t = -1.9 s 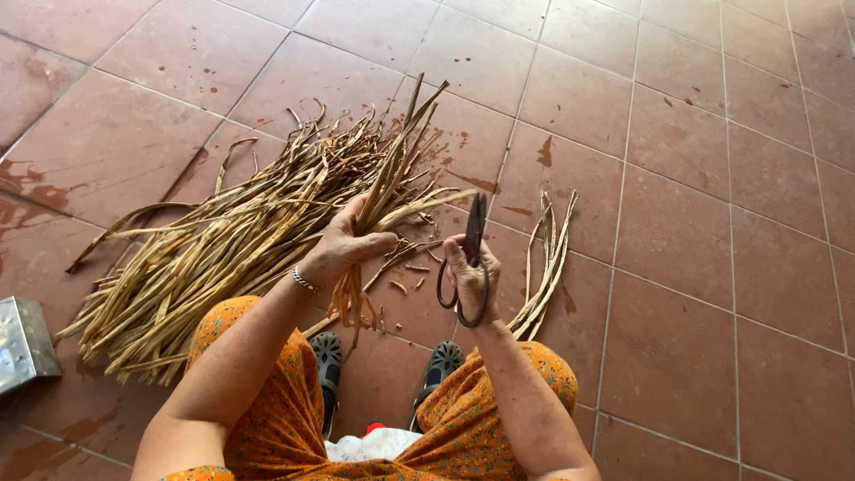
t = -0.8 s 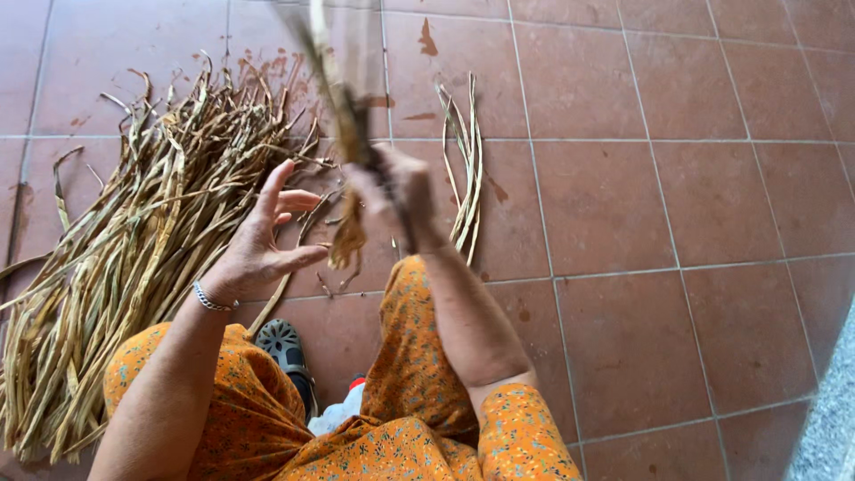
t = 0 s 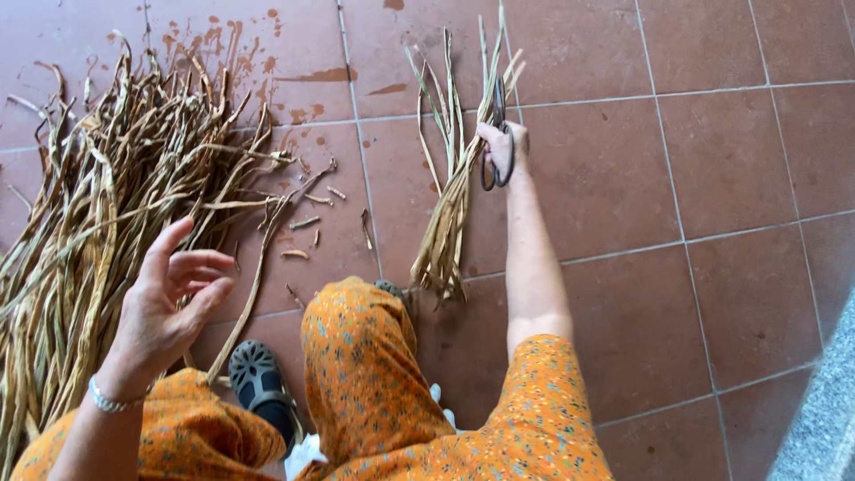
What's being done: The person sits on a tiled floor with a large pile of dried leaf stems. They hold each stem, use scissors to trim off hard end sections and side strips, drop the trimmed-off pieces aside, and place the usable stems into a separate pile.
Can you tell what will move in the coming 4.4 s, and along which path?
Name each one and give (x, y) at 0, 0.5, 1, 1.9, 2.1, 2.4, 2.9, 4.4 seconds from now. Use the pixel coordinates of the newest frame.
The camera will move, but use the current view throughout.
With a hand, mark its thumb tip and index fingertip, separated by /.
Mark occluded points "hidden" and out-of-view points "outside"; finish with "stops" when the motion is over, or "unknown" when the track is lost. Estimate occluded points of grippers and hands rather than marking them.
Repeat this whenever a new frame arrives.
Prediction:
dark metal scissors: (500, 134) (493, 145) (472, 235) (516, 217) (604, 227) (623, 267) (448, 243) (263, 212)
bundle of pale dried stems: (442, 140) (442, 140) (445, 174) (502, 164) (601, 193) (660, 244) (519, 253) (348, 276)
left hand: (223, 289)/(189, 223) (237, 282)/(211, 221) (244, 286)/(227, 228) (226, 285)/(205, 225) (228, 284)/(205, 223) (222, 289)/(198, 226) (205, 288)/(176, 226) (124, 279)/(5, 258)
right hand: (478, 122)/(481, 133) (461, 126)/(472, 139) (444, 214)/(474, 228) (486, 198)/(490, 192) (584, 196)/(595, 190) (626, 226)/(646, 228) (485, 209)/(463, 226) (245, 202)/(247, 212)

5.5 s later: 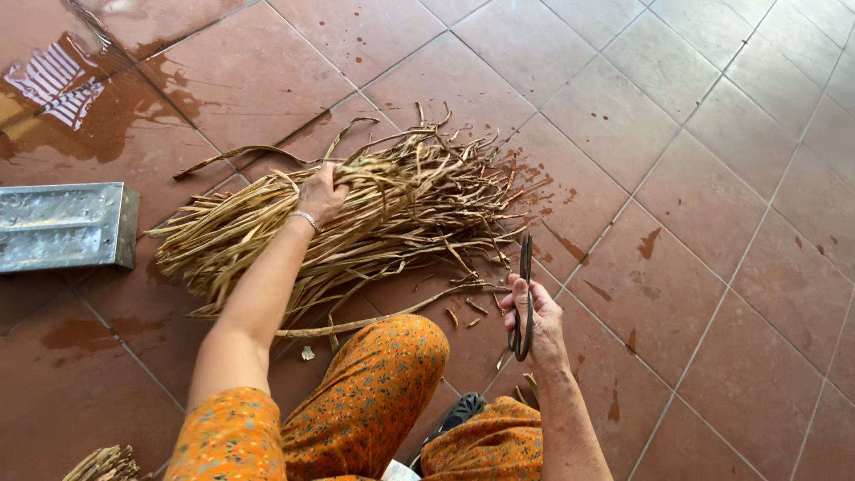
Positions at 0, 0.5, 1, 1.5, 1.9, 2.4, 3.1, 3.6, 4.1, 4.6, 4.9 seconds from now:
dark metal scissors: (524, 294) (524, 292) (499, 317) (505, 334) (599, 346) (556, 349) (543, 338) (584, 350) (572, 356) stops
handful of long golden dried stems: (350, 176) (311, 141) (294, 77) (468, 180) (548, 312) (538, 324) (525, 285) (509, 285) (509, 282) stops
left hand: (348, 186)/(346, 181) (328, 144)/(324, 134) (308, 44)/(306, 36) (473, 198)/(474, 172) (525, 332)/(525, 308) (552, 278)/(558, 298) (541, 267)/(543, 268) (539, 274)/(537, 288) (537, 268)/(527, 285) (536, 276)/(526, 291) (532, 269)/(521, 281)
right hand: (520, 284)/(510, 279) (526, 279)/(511, 275) (495, 306)/(483, 294) (507, 334)/(485, 309) (586, 307)/(573, 303) (522, 345)/(536, 334) (527, 330)/(528, 311) (579, 334)/(588, 315) (569, 339)/(574, 323) stops

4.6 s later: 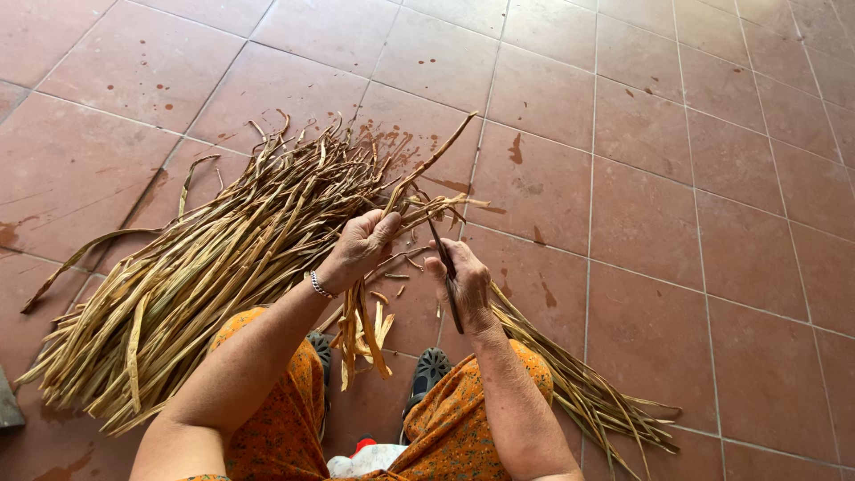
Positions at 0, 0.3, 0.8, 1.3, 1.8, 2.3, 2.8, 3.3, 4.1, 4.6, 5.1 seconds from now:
dark metal scissors: (446, 269) (448, 268) (449, 267) (447, 266) (449, 268) (463, 259) (457, 264) (478, 262) (443, 271) (455, 268) (452, 270)
handful of long golden dried stems: (374, 240) (370, 235) (371, 239) (367, 235) (362, 238) (351, 235) (360, 248) (336, 236) stops
left hand: (396, 218)/(395, 235) (388, 214)/(386, 229) (395, 221)/(393, 232) (391, 219)/(393, 228) (388, 224)/(389, 232) (373, 228)/(384, 231) (384, 251)/(395, 245) (358, 219)/(375, 218) (345, 223)/(361, 223) stops
right hand: (429, 259)/(436, 241) (431, 257)/(440, 239) (438, 251)/(437, 246) (438, 255)/(435, 250) (448, 255)/(437, 261) (470, 247)/(443, 244) (448, 252)/(445, 243) (500, 248)/(454, 251) (457, 247)/(421, 265) (469, 255)/(433, 257) (460, 257)/(433, 268)

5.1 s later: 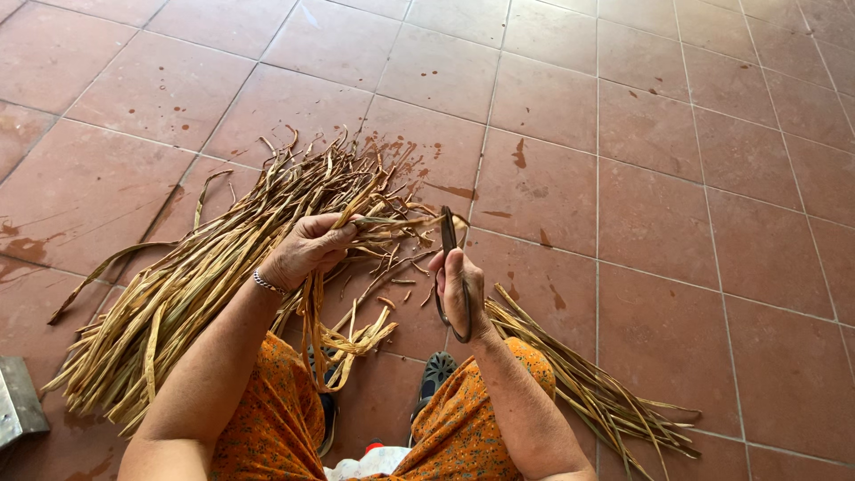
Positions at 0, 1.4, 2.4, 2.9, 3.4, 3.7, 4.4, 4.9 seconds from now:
dark metal scissors: (452, 269) (434, 279) (427, 281) (426, 277) (429, 272) (432, 272) (424, 273) (434, 270)
handful of long golden dried stems: (333, 238) (327, 236) (327, 243) (327, 244) (327, 243) (327, 243) (332, 265) (331, 252)
left hand: (348, 229)/(363, 226) (346, 227)/(361, 224) (353, 226)/(374, 233) (358, 236)/(366, 229) (353, 233)/(360, 224) (344, 217)/(366, 225) (366, 269)/(380, 255) (360, 259)/(371, 246)
right hand: (458, 254)/(434, 268) (436, 268)/(412, 273) (422, 273)/(405, 265) (421, 266)/(401, 265) (433, 259)/(413, 272) (446, 262)/(410, 262) (444, 246)/(397, 274) (447, 256)/(416, 270)

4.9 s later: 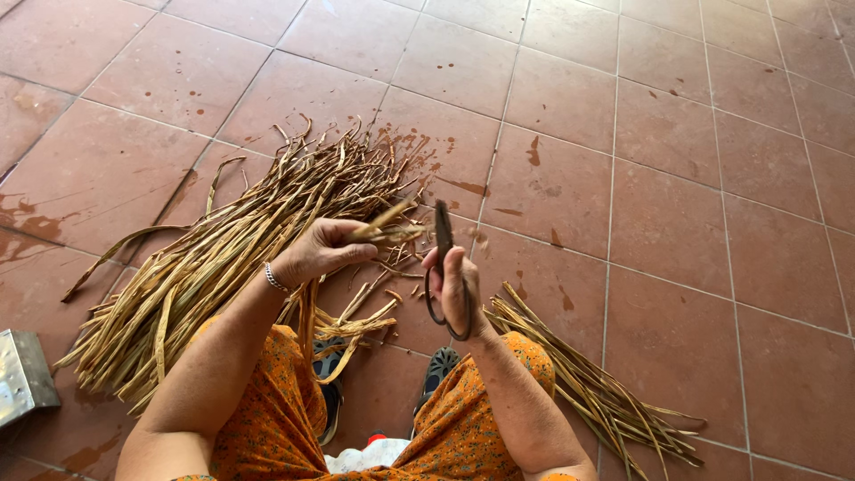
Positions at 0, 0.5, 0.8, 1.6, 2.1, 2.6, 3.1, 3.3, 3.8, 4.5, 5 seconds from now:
dark metal scissors: (446, 266) (402, 295) (411, 273) (434, 266) (463, 249) (432, 252) (432, 254) (523, 235) (702, 419) outside (533, 409)
handful of long golden dried stems: (343, 243) (322, 229) (327, 232) (332, 236) (333, 235) (353, 235) (411, 235) (488, 225) (642, 370) (626, 433) (584, 393)
left hand: (372, 252)/(383, 239) (340, 206)/(354, 202) (344, 216)/(361, 213) (357, 227)/(371, 228) (361, 228)/(371, 227) (343, 186)/(372, 170) (403, 238)/(411, 189) (371, 212)/(379, 173) (381, 223)/(384, 189) (396, 241)/(396, 212) (395, 327)/(396, 314)
right hand: (461, 252)/(428, 265) (420, 274)/(381, 294) (433, 245)/(388, 266) (455, 241)/(411, 256) (492, 223)/(450, 243) (408, 243)/(408, 236) (414, 225)/(416, 217) (505, 212)/(495, 210) (714, 372)/(702, 367) (725, 460)/(716, 471) (515, 386)/(528, 381)

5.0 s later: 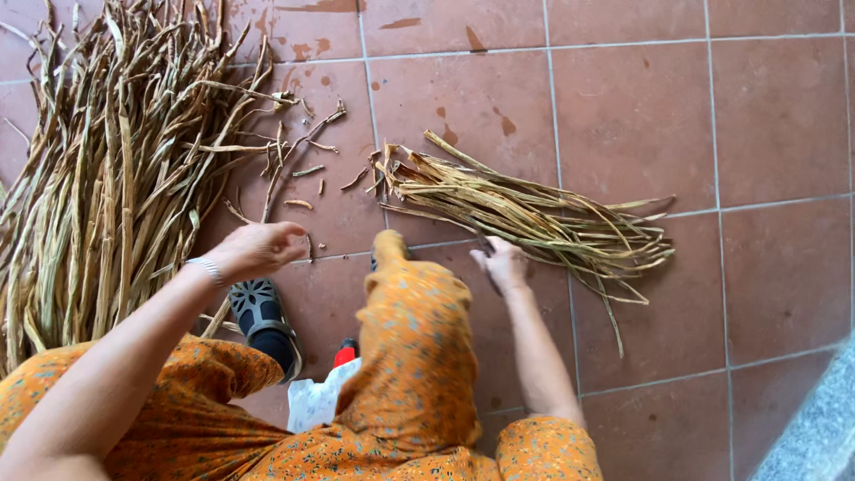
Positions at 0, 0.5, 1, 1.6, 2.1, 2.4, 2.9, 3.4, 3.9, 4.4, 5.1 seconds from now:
dark metal scissors: (492, 265) (446, 217) (468, 198) (462, 205) (479, 215) (491, 187) (515, 199) (502, 173) (260, 237) (276, 224) (347, 150)
dried stem with frayed tip: hidden (476, 195) (395, 189) (383, 188) stops
dried stem with dark tip: hidden hidden hidden (470, 173) (460, 174) (464, 175) (294, 109) (174, 242) (180, 307) (188, 301) (157, 303)
left hand: (303, 252)/(302, 233) (381, 188)/(401, 161) (324, 155)/(331, 141) (426, 143)/(419, 141) (421, 147)/(415, 140) (416, 154)/(413, 147) (75, 35)/(105, 38) (170, 115)/(178, 103) (182, 188)/(197, 184) (199, 181)/(217, 192) (156, 186)/(155, 167)
right hand: (467, 249)/(481, 238) (443, 213)/(442, 203) (465, 190)/(464, 184) (449, 201)/(462, 188) (465, 190)/(483, 180) (485, 179)/(495, 163) (510, 191)/(516, 189) (479, 150)/(494, 126) (202, 235)/(223, 199) (228, 217)/(268, 209) (327, 118)/(323, 145)

